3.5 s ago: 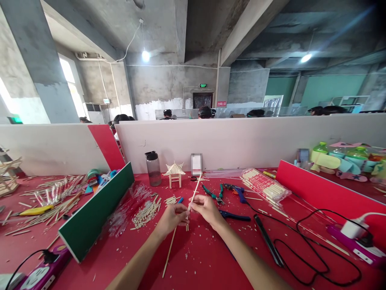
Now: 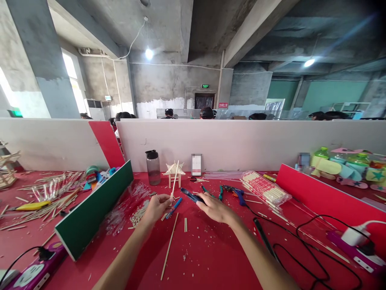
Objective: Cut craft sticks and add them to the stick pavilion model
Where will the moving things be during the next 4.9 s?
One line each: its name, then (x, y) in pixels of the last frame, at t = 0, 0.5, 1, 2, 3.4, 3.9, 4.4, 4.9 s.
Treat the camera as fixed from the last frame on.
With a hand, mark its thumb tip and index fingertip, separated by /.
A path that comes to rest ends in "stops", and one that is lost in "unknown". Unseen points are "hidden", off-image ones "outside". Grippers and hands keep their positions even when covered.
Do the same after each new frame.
blue-handled cutting pliers: (197, 199) (193, 200) (192, 204) (189, 205) (202, 203) (206, 219) (210, 225) (210, 225)
long wooden craft stick: (175, 180) (183, 179) (183, 185) (191, 188) hidden hidden hidden hidden
short wooden stick pieces: hidden hidden hidden hidden (179, 202) (183, 202) (189, 206) (190, 206)
left hand: (175, 199)/(174, 202) (179, 193)/(176, 196) (180, 199)/(176, 203) (184, 206)/(180, 208) (183, 206)/(178, 210) (188, 206)/(183, 209) (195, 211)/(191, 212) (196, 210)/(193, 209)
right hand: (198, 201)/(195, 198) (196, 201)/(196, 209) (195, 205)/(197, 213) (191, 207)/(192, 212) (203, 206)/(210, 208) (199, 212)/(203, 207) (190, 202)/(190, 202) (192, 201)/(192, 202)

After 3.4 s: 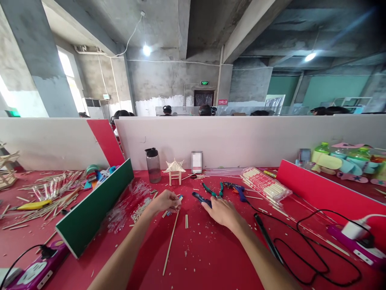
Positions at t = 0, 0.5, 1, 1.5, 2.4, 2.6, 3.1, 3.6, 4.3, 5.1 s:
blue-handled cutting pliers: (203, 201) (208, 216) (212, 221) stops
short wooden stick pieces: (180, 200) (185, 200) (190, 204) (191, 203) (194, 207) (194, 207) (194, 206) (195, 205) (194, 206) (188, 214)
left hand: (184, 203)/(179, 207) (189, 203)/(184, 206) (196, 208)/(193, 210) (197, 207)/(195, 207) (195, 217)/(199, 199) (196, 215)/(199, 198) (195, 213)/(198, 197) (194, 213)/(199, 194) (193, 213)/(198, 196) (189, 220)/(193, 206)
right hand: (204, 203)/(211, 205) (200, 209)/(204, 204) (192, 200)/(191, 199) (193, 198)/(193, 199) (194, 201)/(199, 195) (194, 201)/(199, 196) (193, 202)/(198, 195) (193, 202)/(198, 194) (193, 202)/(198, 196) (199, 194)/(201, 192)

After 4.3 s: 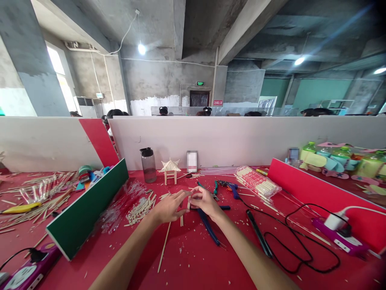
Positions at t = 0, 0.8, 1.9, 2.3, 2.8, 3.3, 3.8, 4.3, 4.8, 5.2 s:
short wooden stick pieces: (189, 204) (183, 212) (184, 218) stops
left hand: (188, 211)/(193, 194) (184, 218)/(187, 204) (182, 233)/(190, 213) (181, 229)/(190, 214) (178, 228)/(187, 214) (182, 230)/(186, 216) (181, 229)/(185, 215) (183, 227)/(185, 215) (185, 196)/(185, 191) (190, 183)/(188, 179)
right hand: (188, 200)/(192, 194) (193, 192)/(196, 191) (193, 194)/(194, 192) (193, 194)/(194, 193) (190, 213)/(186, 214) (191, 219)/(185, 222) (191, 218)/(185, 223) (191, 218)/(187, 223) (195, 212)/(191, 215) (196, 209)/(193, 211)

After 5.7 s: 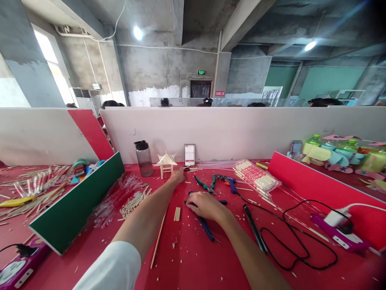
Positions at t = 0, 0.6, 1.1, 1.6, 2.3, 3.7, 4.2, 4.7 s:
long wooden craft stick: hidden (193, 167) (189, 185) (193, 182) (189, 184) stops
left hand: (186, 176)/(183, 172) (187, 171)/(187, 169) (184, 194)/(182, 197) (181, 223)/(184, 207) (179, 217)/(183, 207) unknown
right hand: (189, 205)/(187, 207) (191, 201)/(191, 204) (186, 193)/(186, 196) (189, 186)/(190, 187) (185, 194)/(187, 190) stops

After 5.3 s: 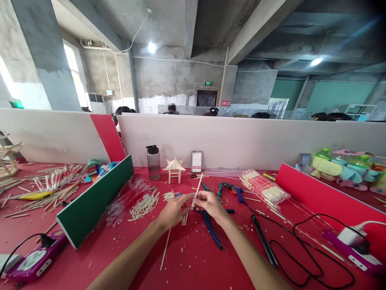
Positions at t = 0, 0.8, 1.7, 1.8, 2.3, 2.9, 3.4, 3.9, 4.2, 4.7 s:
blue-handled cutting pliers: (207, 219) (207, 219) (207, 219) (207, 219) (207, 219) (207, 219) (207, 219) (207, 219) (207, 212) (207, 201)
long wooden craft stick: (198, 189) (197, 189) (199, 187) (198, 188) (198, 189) (198, 189) (196, 189) (189, 187) (186, 186) (184, 184)
left hand: (191, 208)/(195, 194) (190, 208)/(194, 197) (197, 204)/(193, 204) (197, 204)/(193, 207) (195, 207)/(191, 210) (197, 205)/(190, 201) (196, 205)/(192, 201) (190, 201)/(186, 201) (187, 199)/(183, 199) (184, 197)/(180, 197)
right hand: (192, 198)/(192, 199) (192, 200)/(193, 199) (192, 197)/(193, 199) (192, 198)/(193, 200) (192, 198)/(193, 200) (191, 199)/(192, 201) (192, 197)/(192, 198) (198, 198)/(199, 195) (201, 224)/(209, 204) (206, 206)/(208, 202)

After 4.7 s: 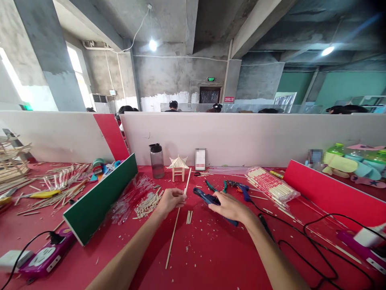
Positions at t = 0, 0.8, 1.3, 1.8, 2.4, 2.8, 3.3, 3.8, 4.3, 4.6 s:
blue-handled cutting pliers: (211, 201) (202, 200) (198, 201) (197, 200) (195, 201) stops
long wooden craft stick: (188, 183) (189, 184) (190, 187) (190, 186) (190, 187) (190, 187) (189, 188) (191, 189) stops
left hand: (188, 197)/(184, 196) (190, 200)/(185, 199) (189, 202)/(185, 203) (188, 201)/(184, 202) (184, 200)/(182, 203) (180, 201)/(180, 204) stops
right hand: (211, 206)/(212, 202) (203, 202)/(205, 208) (202, 202)/(206, 210) (199, 201)/(202, 209) (195, 201)/(201, 210) (193, 201)/(200, 212) (192, 201)/(198, 214) (194, 203)/(198, 214) (195, 201)/(198, 220) (195, 201)/(199, 222)

